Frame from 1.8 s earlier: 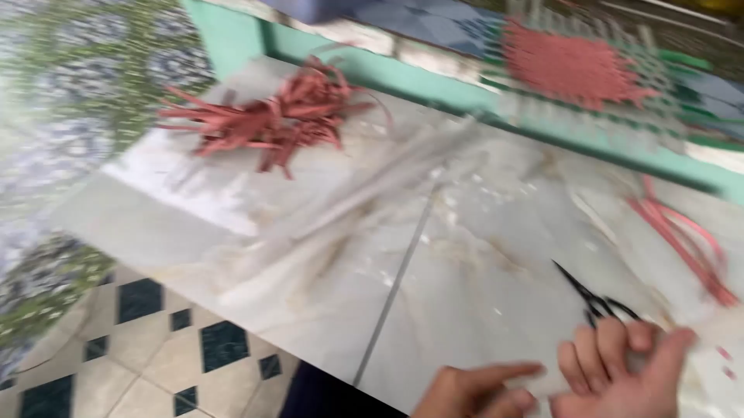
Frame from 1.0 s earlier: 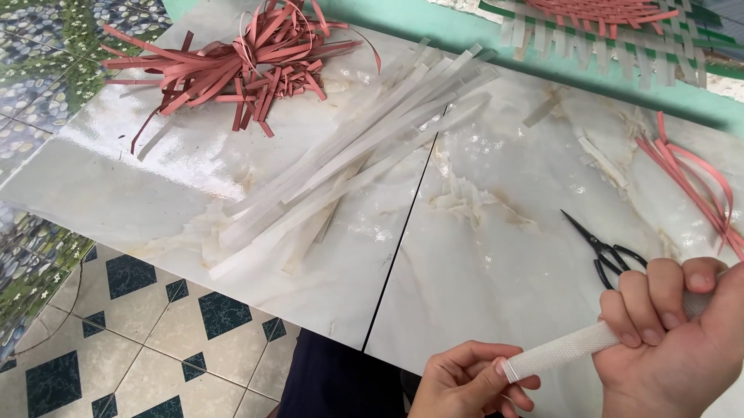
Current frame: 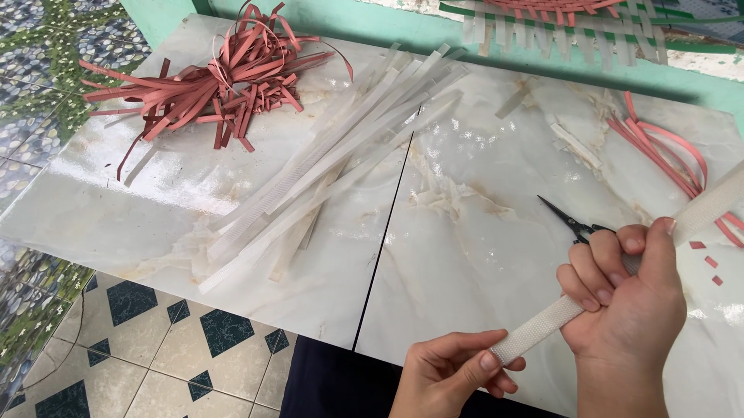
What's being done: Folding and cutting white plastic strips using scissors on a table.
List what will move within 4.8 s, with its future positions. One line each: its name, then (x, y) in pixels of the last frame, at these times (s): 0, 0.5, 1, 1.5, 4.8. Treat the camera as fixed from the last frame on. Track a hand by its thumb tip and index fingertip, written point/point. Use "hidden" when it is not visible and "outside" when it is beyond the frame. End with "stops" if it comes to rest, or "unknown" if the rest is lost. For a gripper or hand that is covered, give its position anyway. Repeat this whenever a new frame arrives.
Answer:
bunch of white plastic strips: (637, 258) (641, 252) (626, 257) (618, 257) (546, 338)
left hand: (495, 358)/(510, 335) (505, 356)/(505, 350) (515, 369)/(501, 336) (515, 370)/(508, 343) (395, 377)/(387, 387)
right hand: (664, 215)/(632, 252) (654, 219)/(622, 259) (633, 229)/(607, 266) (620, 225)/(601, 260) (677, 274)/(659, 281)

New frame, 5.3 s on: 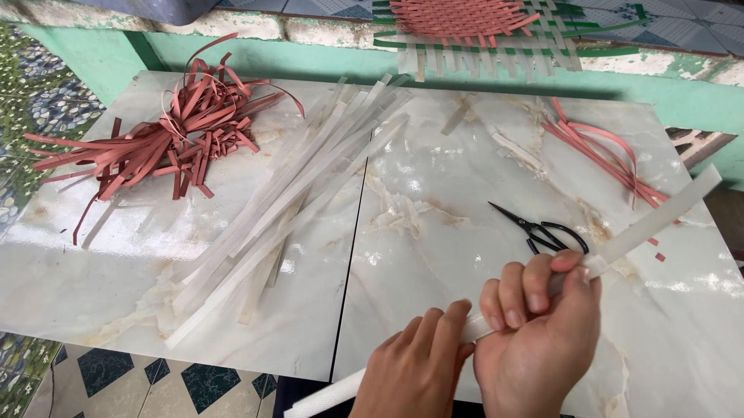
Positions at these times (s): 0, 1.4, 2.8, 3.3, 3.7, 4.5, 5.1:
bunch of white plastic strips: (471, 329) (408, 342) (358, 264) (376, 269) (373, 278) stops
black scissors: (531, 229) (531, 229) (552, 237) (517, 319) (517, 310) (519, 307) (523, 308)
left hand: (467, 339)/(462, 308) (443, 349)/(420, 349) (441, 252)/(423, 248) (478, 256)/(461, 249) (472, 268)/(472, 250) (477, 273)/(466, 266) (483, 278)/(469, 271)
right hand: (574, 269)/(555, 277) (471, 321)/(443, 326) (559, 257)/(575, 280) (567, 372)/(494, 342) (552, 364)/(502, 341) (552, 352)/(507, 346) (568, 348)/(509, 352)

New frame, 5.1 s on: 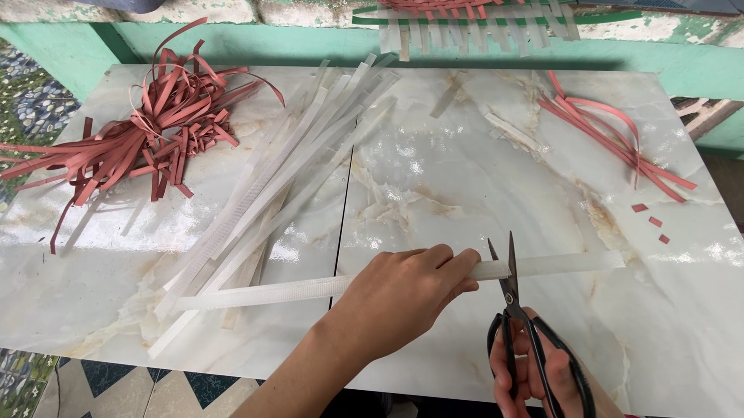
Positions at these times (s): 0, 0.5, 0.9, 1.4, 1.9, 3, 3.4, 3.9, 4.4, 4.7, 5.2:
bunch of white plastic strips: (358, 283) (373, 256) (382, 238) (395, 210) (384, 199) (381, 206) (378, 207) (380, 207) (383, 213) (383, 214) (382, 223)
black scissors: (515, 309) (519, 293) (526, 265) (526, 224) (525, 223) (525, 230) (524, 233) (525, 238) (529, 237) (527, 246) (527, 249)
left hand: (470, 281)/(456, 272) (473, 258)/(459, 252) (485, 242)/(473, 235) (488, 211)/(474, 209) (482, 196)/(471, 194) (486, 200)/(475, 197) (488, 206)/(470, 206) (488, 209)/(474, 209) (495, 220)/(483, 211) (493, 221)/(480, 215) (493, 233)/(478, 229)
right hand: (564, 354)/(503, 352) (511, 308)/(516, 353) (523, 268)/(519, 324) (524, 226)/(516, 278) (513, 228)/(524, 277) (535, 232)/(511, 276) (532, 237)/(515, 279) (519, 243)/(529, 295) (530, 241)/(523, 285) (517, 255)/(523, 301) (520, 253)/(522, 303)

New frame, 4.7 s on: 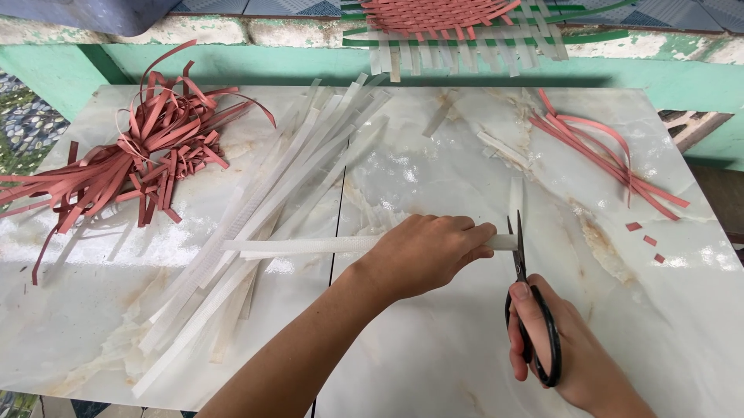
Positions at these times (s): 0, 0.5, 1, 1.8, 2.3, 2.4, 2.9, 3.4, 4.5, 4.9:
bunch of white plastic strips: (374, 243) (374, 252) (372, 255) (373, 254) (377, 255) (377, 253) (375, 247) (380, 243) (376, 264) (377, 271)
black scissors: (522, 280) (521, 283) (518, 290) (520, 290) (526, 284) (526, 285) (530, 293) (539, 290) (528, 302) (530, 305)
left hand: (486, 251)/(473, 244) (487, 262)/(472, 257) (484, 268)/(473, 262) (486, 267)/(469, 264) (490, 266)/(474, 262) (490, 266)/(475, 261) (492, 271)/(476, 265) (497, 269)/(486, 262) (492, 285)/(478, 279) (494, 292)/(477, 284)
right hand: (512, 285)/(520, 333) (515, 283)/(519, 335) (520, 282)/(506, 332) (512, 292)/(519, 341) (515, 286)/(521, 336) (514, 289)/(519, 335) (519, 299)/(532, 344) (537, 301)/(542, 343) (520, 303)/(522, 371) (525, 304)/(518, 375)

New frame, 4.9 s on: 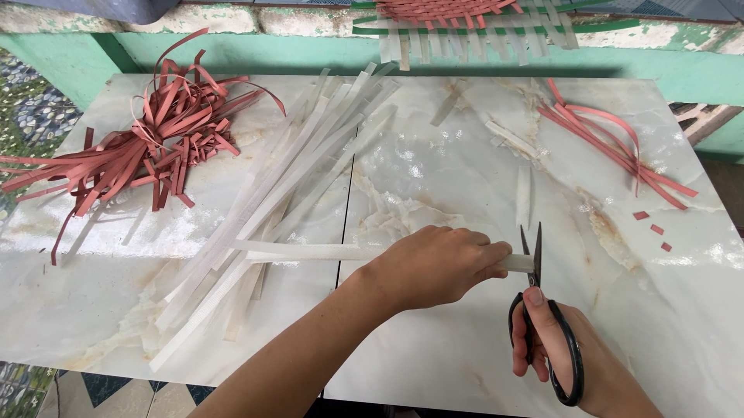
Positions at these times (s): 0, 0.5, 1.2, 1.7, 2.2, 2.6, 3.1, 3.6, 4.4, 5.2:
bunch of white plastic strips: (385, 253) (385, 256) (386, 242) (385, 242) (387, 236) (392, 236) (392, 243) (345, 250) (272, 300) (269, 305)
black scissors: (535, 287) (536, 292) (537, 280) (536, 275) (540, 283) (542, 283) (577, 257) (587, 270) (559, 233) (553, 221)
left hand: (500, 272)/(483, 266) (496, 279)/(483, 272) (496, 265)/(484, 260) (495, 263)/(485, 259) (498, 263)/(484, 260) (502, 262)/(490, 260) (500, 264)/(489, 261) (447, 252)/(430, 255) (374, 272)/(359, 280) (383, 279)/(367, 286)
right hand: (530, 285)/(522, 354) (528, 288)/(515, 352) (522, 280)/(522, 347) (524, 273)/(518, 339) (526, 283)/(526, 345) (525, 283)/(525, 342) (565, 256)/(553, 318) (586, 298)/(596, 306) (577, 272)/(584, 248) (564, 245)/(575, 232)

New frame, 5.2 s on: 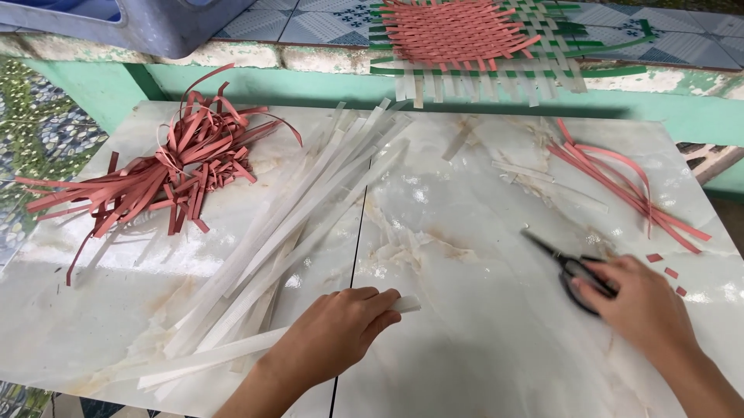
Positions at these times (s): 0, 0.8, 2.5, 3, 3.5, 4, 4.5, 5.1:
bunch of white plastic strips: (279, 338) (368, 350) hidden hidden (489, 334) (468, 338) (455, 289) (475, 302)
black scissors: (567, 264) (504, 298) stops
left hand: (394, 314)/(377, 321) (458, 367)/(473, 353) unknown
right hand: (576, 283)/(587, 270) (521, 334)/(484, 353) unknown

